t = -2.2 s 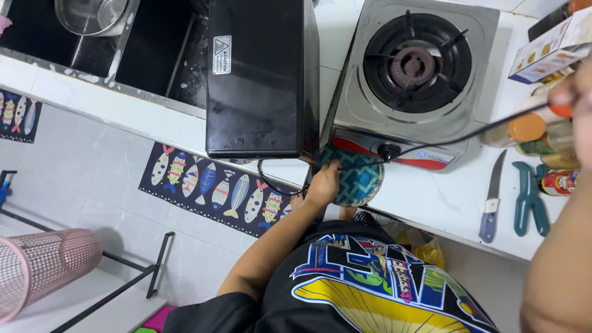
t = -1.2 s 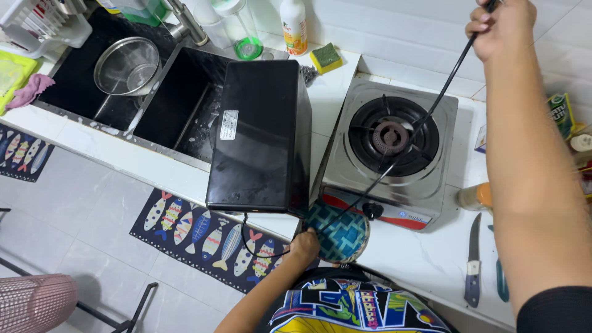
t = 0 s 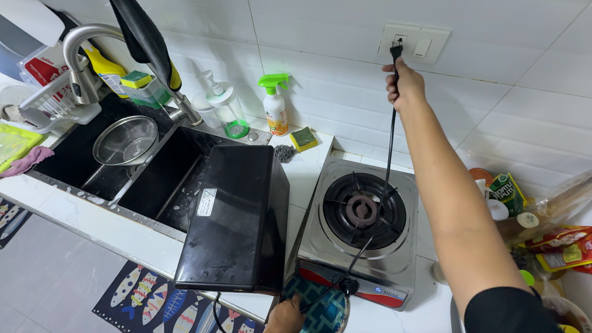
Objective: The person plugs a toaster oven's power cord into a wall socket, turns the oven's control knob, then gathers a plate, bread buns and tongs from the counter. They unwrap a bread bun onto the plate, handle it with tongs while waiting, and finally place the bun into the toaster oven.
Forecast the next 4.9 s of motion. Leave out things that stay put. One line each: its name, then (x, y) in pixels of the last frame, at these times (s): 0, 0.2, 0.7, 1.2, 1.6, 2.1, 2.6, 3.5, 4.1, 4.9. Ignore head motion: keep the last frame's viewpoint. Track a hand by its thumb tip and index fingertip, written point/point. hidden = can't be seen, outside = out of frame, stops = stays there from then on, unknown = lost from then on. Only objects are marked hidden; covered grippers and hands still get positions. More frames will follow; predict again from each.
black power cord with plug: (386, 185) (381, 186) (361, 185) (377, 174) (387, 182) (391, 195) (383, 219) stops
left hand: (302, 315)/(295, 296) (301, 315)/(296, 298) (305, 312)/(300, 297) (311, 312)/(300, 281) (311, 316)/(301, 283) (309, 319)/(306, 288) outside/(258, 329) (198, 203)/(205, 197) (219, 163)/(226, 157) (224, 157)/(231, 154)
right hand: (401, 59)/(388, 72) (404, 59)/(396, 70) (400, 63)/(396, 67) (402, 54)/(405, 58) (403, 57)/(407, 58) (409, 145)/(409, 138) (337, 274)/(353, 254) (230, 305)/(256, 303) (194, 284)/(210, 288) (172, 263)/(183, 266)

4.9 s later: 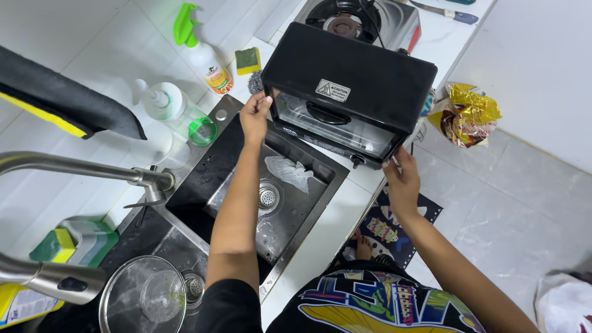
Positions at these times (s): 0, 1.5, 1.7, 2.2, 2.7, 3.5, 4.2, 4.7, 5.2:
left hand: (270, 99)/(268, 93) (347, 154)/(352, 160) (347, 154)/(351, 160) (349, 154)/(353, 161) (350, 154)/(355, 161) (349, 155)/(352, 160) (349, 154)/(351, 159) (344, 155)/(353, 160) (349, 155)/(358, 159)
right hand: (386, 165)/(396, 145) (380, 170)/(385, 145) (380, 170)/(384, 145) (381, 171)/(386, 145) (382, 171)/(387, 144) (381, 172)/(384, 144) (380, 172)/(383, 143) (380, 172)/(385, 144) (383, 172)/(387, 148)

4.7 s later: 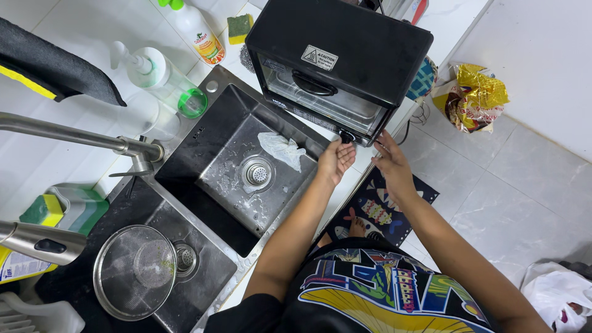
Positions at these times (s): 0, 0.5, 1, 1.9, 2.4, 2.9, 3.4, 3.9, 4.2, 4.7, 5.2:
left hand: (340, 140)/(349, 145) (345, 141)/(354, 145) (332, 155)/(343, 158) outside outside outside outside outside outside outside outside
right hand: (376, 162)/(384, 132) (379, 162)/(386, 136) (371, 177)/(367, 157) (263, 292)/(253, 296) outside outside outside outside outside outside outside

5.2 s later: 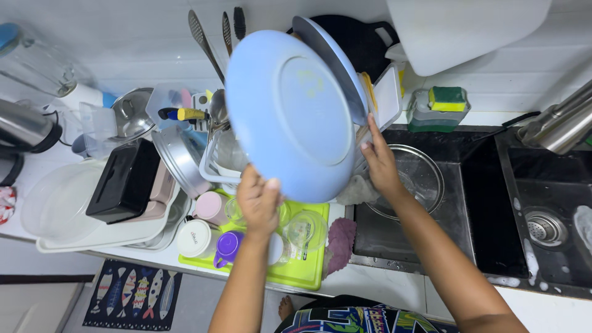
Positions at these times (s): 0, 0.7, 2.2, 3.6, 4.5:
light blue plate: (289, 116) outside (7, 234) (75, 223) (76, 228)
bun in red and white wrapper: hidden hidden outside (51, 224) (37, 209)
left hand: (273, 179)/(273, 166) outside outside (46, 233)/(64, 211) (31, 206)/(33, 200)
right hand: (362, 144)/(369, 117) (239, 269)/(222, 289) (63, 241)/(82, 233) (116, 242)/(131, 236) (111, 251)/(130, 244)

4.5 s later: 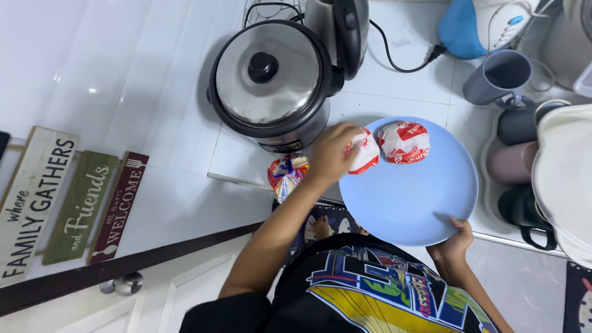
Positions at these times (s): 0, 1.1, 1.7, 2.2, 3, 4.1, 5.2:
light blue plate: (409, 181) (402, 224) (418, 310) outside outside outside outside
bun in red and white wrapper: (361, 151) outside stops
colorful plastic bread bag: (288, 175) (431, 214) (460, 332) outside outside stops
left hand: (354, 145)/(356, 135) (440, 233)/(448, 190) outside outside outside outside outside
right hand: (453, 215)/(441, 200) (450, 269)/(434, 250) outside outside outside outside outside

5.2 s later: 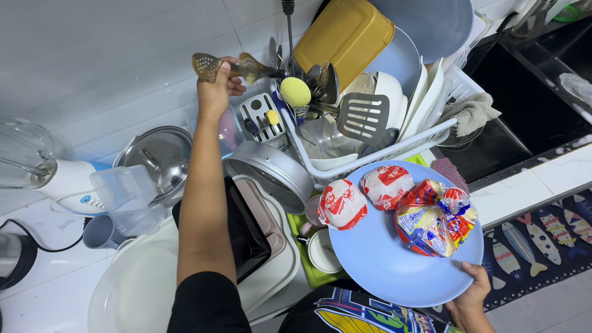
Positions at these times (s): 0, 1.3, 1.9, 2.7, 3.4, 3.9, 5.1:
light blue plate: (405, 234) (483, 247) outside outside outside outside outside
metal tongs with perforated tips: (242, 69) (362, 152) (575, 173) outside (569, 130) stops
left hand: (225, 64)/(235, 62) (409, 127)/(413, 125) outside outside outside (584, 136)/(572, 117) (515, 60)/(501, 52)
right hand: (469, 263)/(457, 248) (543, 305)/(525, 280) outside outside outside outside outside

